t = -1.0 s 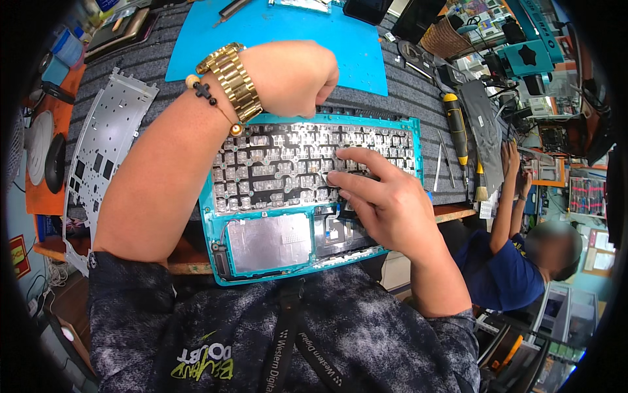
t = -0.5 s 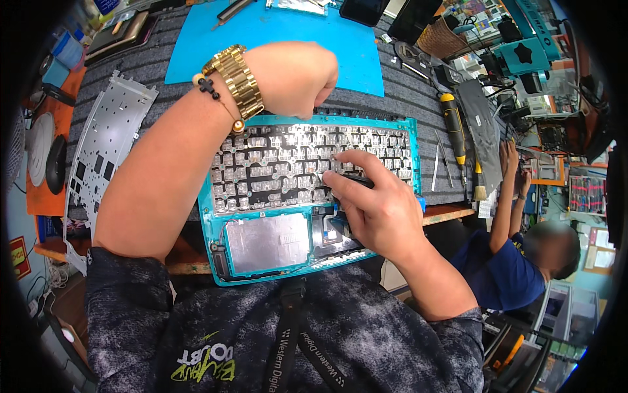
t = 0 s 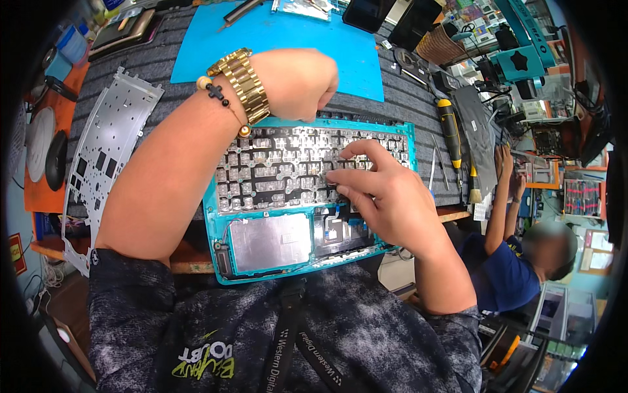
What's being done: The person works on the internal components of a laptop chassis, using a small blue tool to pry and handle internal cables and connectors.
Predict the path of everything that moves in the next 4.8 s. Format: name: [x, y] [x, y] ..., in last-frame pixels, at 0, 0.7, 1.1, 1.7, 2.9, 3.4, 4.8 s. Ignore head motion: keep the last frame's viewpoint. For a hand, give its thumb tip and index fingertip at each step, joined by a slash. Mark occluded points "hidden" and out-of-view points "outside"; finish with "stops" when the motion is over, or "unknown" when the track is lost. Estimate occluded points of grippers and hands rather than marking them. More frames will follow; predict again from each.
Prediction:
small blue pry tool: [371, 172] hidden hidden hidden hidden [412, 199] hidden
left hand: [303, 117]/[305, 105] [304, 118]/[307, 105] [297, 111]/[300, 104] [299, 111]/[301, 105] [282, 116]/[285, 104] stops
right hand: [346, 189]/[333, 175] [337, 172]/[330, 158] [334, 169]/[328, 157] [333, 162]/[327, 152] [328, 157]/[317, 143] [324, 155]/[314, 143] [328, 148]/[321, 137]

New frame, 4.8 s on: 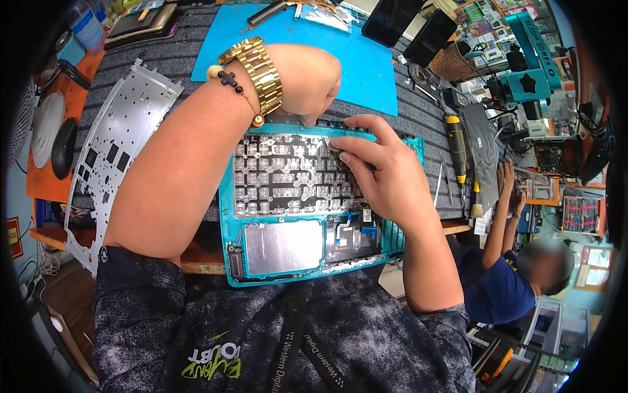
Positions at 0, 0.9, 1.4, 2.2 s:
right hand: [342, 158]/[336, 147] [338, 158]/[333, 147] [343, 147]/[335, 139] [356, 183]/[347, 167]

